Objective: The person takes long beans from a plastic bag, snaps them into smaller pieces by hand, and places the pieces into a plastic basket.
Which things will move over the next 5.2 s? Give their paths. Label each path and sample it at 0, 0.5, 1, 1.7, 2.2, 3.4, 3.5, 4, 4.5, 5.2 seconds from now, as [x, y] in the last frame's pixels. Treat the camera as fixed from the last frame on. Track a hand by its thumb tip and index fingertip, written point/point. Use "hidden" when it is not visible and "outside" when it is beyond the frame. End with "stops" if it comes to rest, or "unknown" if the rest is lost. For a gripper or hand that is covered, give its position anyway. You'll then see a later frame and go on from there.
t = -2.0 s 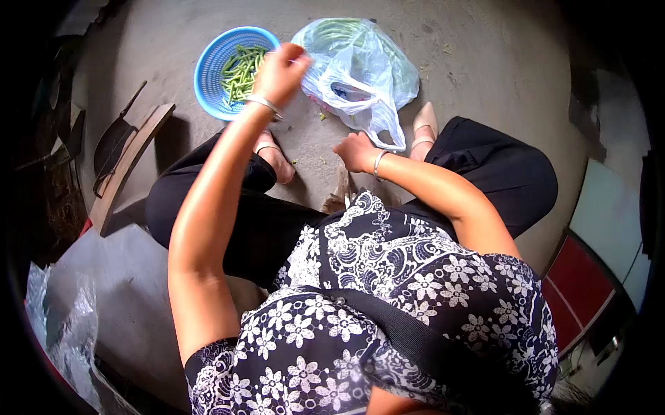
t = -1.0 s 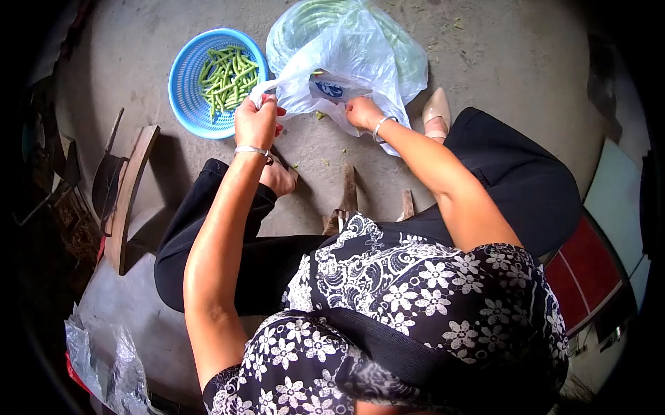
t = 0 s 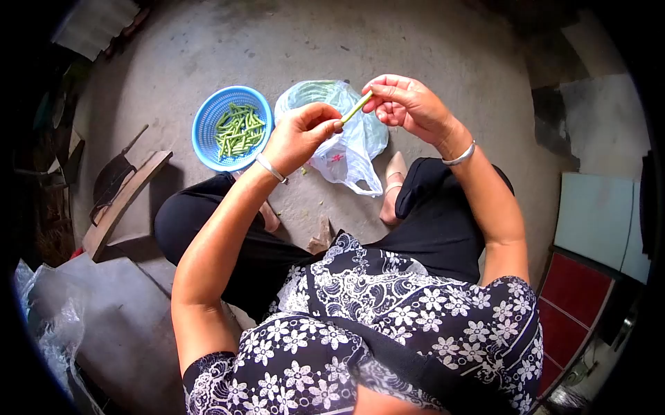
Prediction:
translucent plastic bag: [343, 140] [343, 140] [343, 140] [343, 140] [343, 140] [343, 140] [343, 140] [328, 133] [334, 125] [349, 120]
short green bean: [355, 108] [343, 97] [355, 100] [356, 104] [332, 88] [341, 125] [339, 131] hidden hidden hidden
left hand: [341, 125]/[340, 123] [338, 99]/[347, 111] [319, 75]/[328, 84] [354, 112]/[349, 107] [331, 72]/[338, 74] [345, 106]/[350, 115] [342, 113]/[345, 122] [267, 123]/[258, 117] [321, 150]/[307, 145] [303, 88]/[295, 74]
right hand: [376, 86]/[365, 91] [374, 82]/[366, 85] [377, 91]/[368, 90] [368, 109]/[365, 103] [360, 105]/[352, 111] [354, 124]/[353, 120] [370, 103]/[370, 101] [365, 206]/[359, 200] [314, 170]/[309, 166] [378, 93]/[376, 94]

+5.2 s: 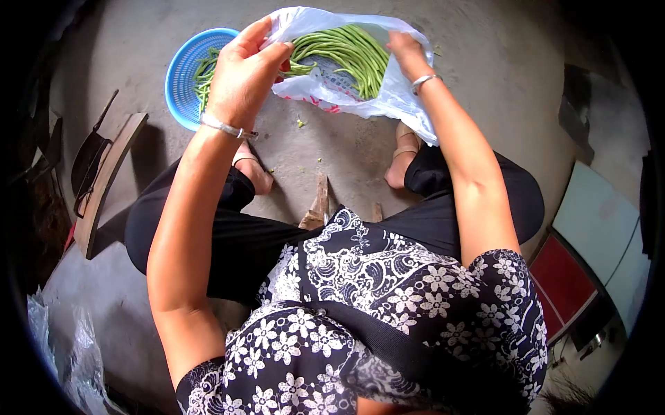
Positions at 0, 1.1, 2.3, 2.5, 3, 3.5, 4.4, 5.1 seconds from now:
translucent plastic bag: [351, 73] [352, 63] [330, 52] [333, 58] [326, 92] [329, 92] [317, 101] [329, 108]
bunch of long beans: [355, 52] [347, 51] [359, 78] [361, 76] [349, 77] [358, 69] [450, 27] [348, 87]
left hand: [292, 39]/[282, 18] [297, 19]/[303, 11] [303, 27]/[317, 19] [291, 30]/[306, 23] [283, 46]/[272, 29] [268, 48]/[266, 31] [261, 67]/[261, 65] [277, 81]/[265, 70]
right hand: [383, 37]/[381, 37] [355, 54]/[353, 50] [350, 77]/[354, 74] [346, 66]/[346, 66] [341, 77]/[345, 83] [401, 89]/[396, 69] [458, 15]/[457, 15] [367, 92]/[372, 96]

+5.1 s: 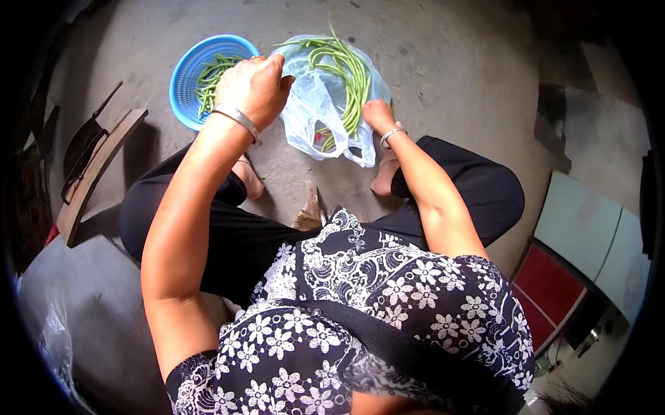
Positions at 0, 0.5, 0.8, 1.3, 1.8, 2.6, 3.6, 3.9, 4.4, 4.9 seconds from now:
long green bean: hidden hidden [365, 100] [426, 62] [453, 48] [448, 40] [437, 30] [426, 29] [423, 34] [419, 30]
left hand: [287, 79]/[277, 68] [308, 81]/[292, 76] [311, 76]/[300, 65] [356, 85]/[358, 91] [369, 86]/[366, 113] [408, 114]/[414, 118] [370, 83]/[367, 102] [312, 18]/[325, 35] [351, 41]/[361, 49] [365, 47]/[371, 66]
right hand: [362, 108]/[366, 112] [361, 109]/[365, 114] [360, 102]/[364, 105] [429, 37]/[424, 40] [464, 22]/[457, 24] [449, 26]/[439, 28] [442, 28]/[430, 25] [431, 30]/[419, 29] [421, 37]/[407, 38] [431, 24]/[413, 28]

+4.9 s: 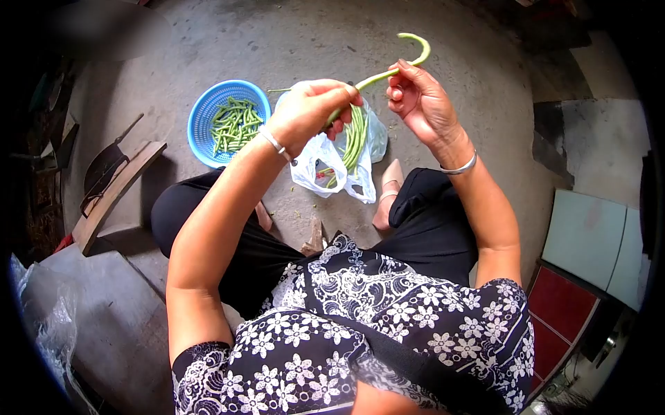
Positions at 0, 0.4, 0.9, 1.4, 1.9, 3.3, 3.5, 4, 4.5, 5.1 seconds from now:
long green bean: [397, 71] [406, 82] [393, 79] [355, 73] [404, 66] [399, 69] [365, 55] [360, 59] [335, 52] [387, 111]
left hand: [354, 90]/[361, 106] [326, 74]/[339, 80] [348, 73]/[357, 88] [350, 81]/[359, 93] [368, 105]/[379, 116] [370, 96]/[363, 110] [358, 87]/[359, 102] [357, 92]/[354, 104] [344, 88]/[354, 97] [369, 146]/[378, 142]
right hand: [408, 64]/[394, 69] [381, 83]/[371, 78] [399, 77]/[386, 82] [384, 81]/[366, 89] [414, 61]/[400, 66] [390, 71]/[378, 80] [380, 88]/[381, 87] [368, 122]/[367, 116] [375, 164]/[384, 160] [391, 87]/[383, 96]

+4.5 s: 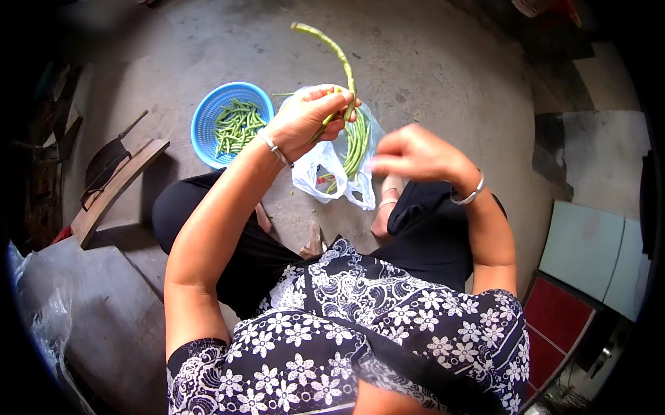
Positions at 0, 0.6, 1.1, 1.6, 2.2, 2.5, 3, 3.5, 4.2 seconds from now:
long green bean: [343, 58] [391, 117] [389, 93] [384, 98] [387, 92] [361, 79] [367, 82] [376, 87] [356, 114]
left hand: [350, 94]/[359, 103] [372, 152]/[381, 148] [375, 103]/[380, 122] [354, 85]/[360, 104] [374, 97]/[377, 116] [354, 85]/[349, 103] [358, 90]/[358, 106] [362, 99]/[364, 114] [362, 116]/[355, 111]
right hand: [377, 169]/[386, 165] [396, 95]/[387, 103] [407, 79]/[405, 90] [377, 104]/[389, 103] [391, 83]/[386, 98] [363, 115]/[364, 109] [368, 115]/[371, 111] [422, 72]/[415, 71] [371, 115]/[374, 110]

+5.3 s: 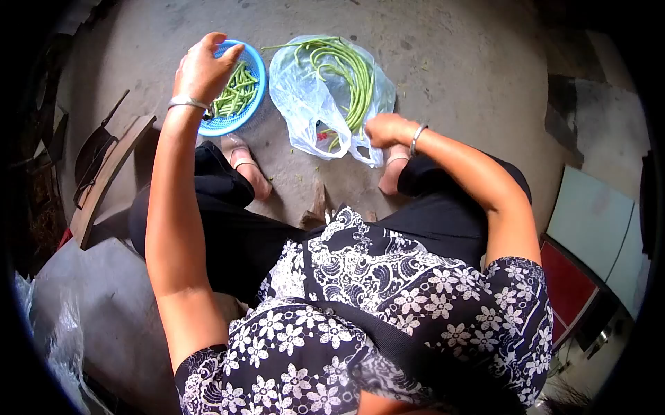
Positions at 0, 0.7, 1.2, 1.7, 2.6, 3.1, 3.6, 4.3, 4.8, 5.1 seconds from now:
long green bean: hidden hidden hidden hidden outside outside [429, 7] [394, 18] [417, 12] [396, 20]
left hand: [238, 46]/[220, 38] [269, 36]/[262, 32] [363, 59]/[356, 55] [379, 84]/[369, 79] outside outside [341, 24]/[362, 18] [360, 29]/[373, 44] [281, 8]/[296, 14] [383, 33]/[384, 49]
right hand: [375, 142]/[375, 138] [328, 67]/[340, 74] [377, 58]/[378, 60] [396, 82]/[386, 76] [372, 146]/[364, 127] [440, 10]/outside [455, 6]/[435, 1] [423, 13]/[407, 8] [428, 14]/[409, 10] [405, 17]/[389, 25]

